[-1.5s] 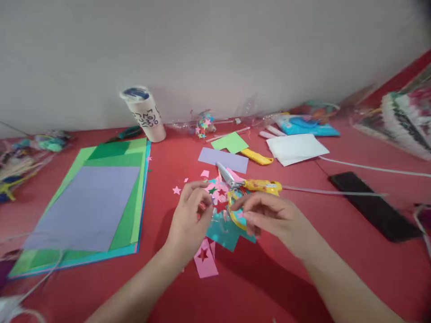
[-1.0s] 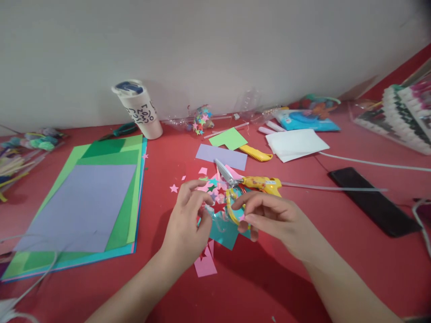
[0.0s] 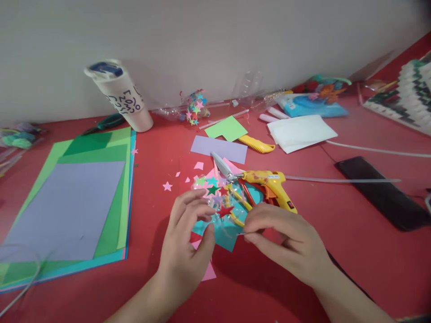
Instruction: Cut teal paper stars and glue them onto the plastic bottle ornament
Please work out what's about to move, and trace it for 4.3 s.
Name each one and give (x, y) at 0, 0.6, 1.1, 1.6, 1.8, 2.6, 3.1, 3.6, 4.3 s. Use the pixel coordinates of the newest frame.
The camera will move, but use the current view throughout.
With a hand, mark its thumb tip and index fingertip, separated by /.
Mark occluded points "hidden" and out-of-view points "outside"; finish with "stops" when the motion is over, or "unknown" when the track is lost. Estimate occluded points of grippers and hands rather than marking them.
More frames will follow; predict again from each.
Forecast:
clear plastic bottle ornament with stars: (214, 203) (201, 212) (204, 200) (208, 199) (211, 199) (210, 206) stops
small pink paper star: (242, 233) (231, 239) (241, 220) (227, 224) (224, 222) (216, 223) (217, 224) (215, 226) (215, 222)
left hand: (206, 224)/(218, 218) (187, 227)/(199, 210) (192, 219)/(202, 211) (200, 214)/(205, 211) (204, 211)/(208, 206) (208, 221)/(215, 224) (209, 223)/(214, 225) (208, 222)/(213, 222) (206, 222)/(212, 222)
right hand: (249, 228)/(247, 240) (236, 236)/(234, 246) (243, 221)/(246, 230) (229, 222)/(232, 232) (229, 221)/(232, 231) (223, 221)/(221, 230) (230, 225)/(218, 231) (221, 223)/(222, 233) (223, 219)/(221, 227)

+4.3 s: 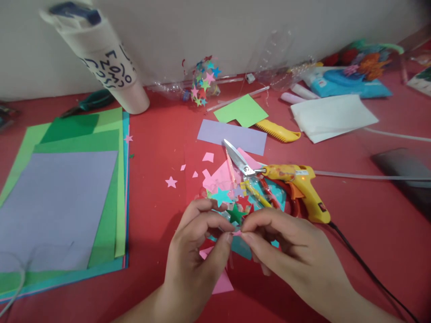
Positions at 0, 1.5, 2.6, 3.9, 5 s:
clear plastic bottle ornament with stars: (229, 212) (228, 211) (229, 213) (225, 208) (226, 197)
left hand: (223, 232)/(233, 234) (222, 232)/(233, 236) (224, 237)/(235, 242) (222, 231)/(231, 243) (200, 205)/(200, 198)
right hand: (248, 231)/(247, 243) (246, 234)/(241, 244) (243, 233)/(240, 242) (245, 226)/(237, 226) (251, 228)/(239, 230)

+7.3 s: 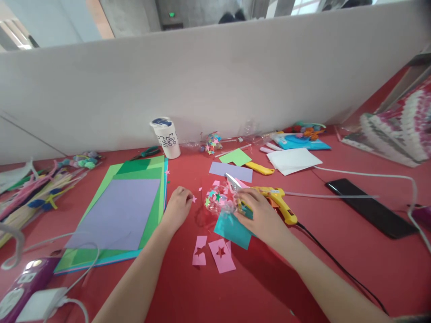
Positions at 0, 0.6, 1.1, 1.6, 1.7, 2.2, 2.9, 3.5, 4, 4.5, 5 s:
clear plastic bottle ornament with stars: (218, 200) (223, 200) (227, 202) (233, 224) (234, 222) (219, 210) (212, 203) (212, 203) (212, 203) (212, 203) (203, 200)
small pink paper star: (194, 199) (194, 199) (194, 200) hidden hidden hidden hidden (193, 198) (194, 207) (196, 217) (195, 221)
left hand: (193, 197)/(193, 195) (192, 198)/(198, 195) (195, 199)/(194, 200) (199, 203)/(200, 195) (200, 205)/(200, 197) (200, 203)/(199, 197) (195, 208)/(195, 200) (196, 202)/(196, 195) (195, 203)/(197, 203) (191, 217)/(193, 216) (189, 222)/(193, 221)
right hand: (239, 209)/(234, 200) (247, 206)/(244, 197) (250, 196)/(247, 183) (248, 205)/(243, 203) (246, 209)/(241, 201) (229, 199)/(228, 199) (249, 189)/(245, 185) (247, 192)/(242, 191) (246, 193)/(242, 193) (215, 237)/(212, 245) (208, 228)/(204, 222)

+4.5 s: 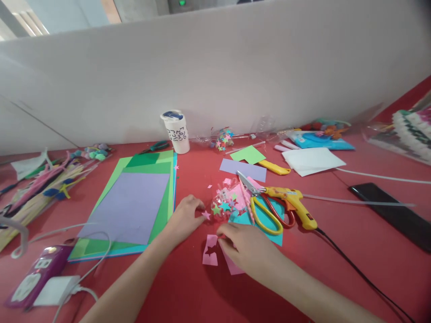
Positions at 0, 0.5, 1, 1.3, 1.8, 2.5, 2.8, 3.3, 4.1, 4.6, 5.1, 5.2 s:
clear plastic bottle ornament with stars: (225, 205) (215, 198) (214, 197) (209, 192) stops
small pink paper star: (206, 214) (205, 218) (203, 217) (230, 219) (245, 211) (240, 216) (242, 220) (236, 215) (225, 208) stops
yellow hot glue gun: (291, 196) (291, 196) (291, 196) (291, 196) (291, 196) (288, 195) (299, 186) (263, 207) (276, 222) stops
left hand: (202, 214)/(203, 214) (199, 219)/(204, 218) (203, 219)/(202, 217) (226, 216)/(221, 222) (246, 211)/(245, 223) (242, 218)/(238, 225) (242, 221)/(240, 225) (253, 235)/(249, 236) (223, 209)/(222, 215) stops
right hand: (227, 237)/(224, 245) (219, 226)/(214, 220) (221, 225)/(215, 226) (238, 216)/(241, 224) (251, 221)/(248, 228) (289, 202)/(296, 206) (296, 201)/(296, 202) (250, 228)/(256, 232) (264, 223)/(259, 225) (260, 224)/(259, 230) (259, 223)/(255, 228) (259, 223)/(254, 227)

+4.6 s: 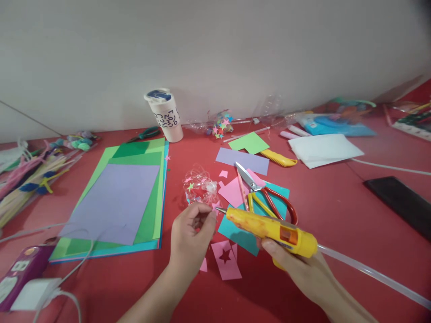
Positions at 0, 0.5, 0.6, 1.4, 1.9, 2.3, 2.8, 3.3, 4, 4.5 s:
small pink paper star: (215, 207) (215, 206) (215, 206) (214, 207) (215, 205) (222, 211) (231, 230) (220, 187) (233, 226) (229, 201)
yellow hot glue gun: (276, 231) (276, 231) (275, 231) (273, 234) (289, 200) (284, 190) stops
left hand: (213, 212)/(213, 221) (212, 214)/(212, 221) (213, 215)/(213, 221) (209, 215)/(216, 223) (212, 212)/(210, 217) (221, 216)/(218, 222) (228, 232)/(224, 239) (192, 204)/(184, 187) (197, 191)/(203, 171) (192, 190)/(199, 176)
right hand: (257, 235)/(256, 239) (256, 232)/(250, 235) (256, 232)/(250, 234) (252, 235)/(259, 248) (282, 209)/(287, 216) (284, 198)/(303, 210) (239, 227)/(235, 235) (224, 187)/(227, 191) (236, 222)/(242, 228) (234, 199)/(237, 205)

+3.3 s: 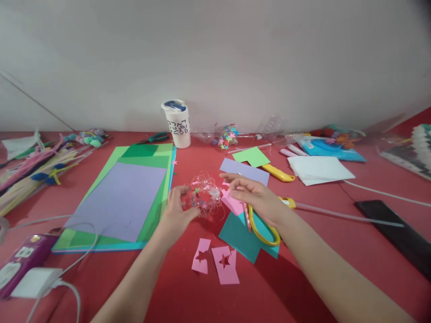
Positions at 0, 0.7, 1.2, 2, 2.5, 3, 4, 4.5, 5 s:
clear plastic bottle ornament with stars: (204, 196) (211, 198) (210, 192) (215, 200) (221, 200) (218, 198) (216, 200) (221, 202) (222, 200)
small pink paper star: (227, 193) (236, 230) (234, 207) (238, 209) (242, 206) (258, 201) (238, 216) (236, 220) (235, 219)
left hand: (198, 207)/(191, 191) (204, 195)/(211, 178) (199, 194)/(206, 182) (197, 196)/(196, 186) (216, 204)/(216, 191) (214, 197)/(209, 201) (214, 200)/(210, 205) (214, 205)/(206, 207) (208, 207)/(219, 204)
right hand: (230, 193)/(233, 197) (240, 227)/(245, 233) (239, 205)/(241, 211) (241, 208)/(245, 213) (244, 205)/(248, 210) (260, 203)/(263, 208) (243, 216)/(245, 222) (240, 221)/(241, 224) (239, 220)/(240, 223)

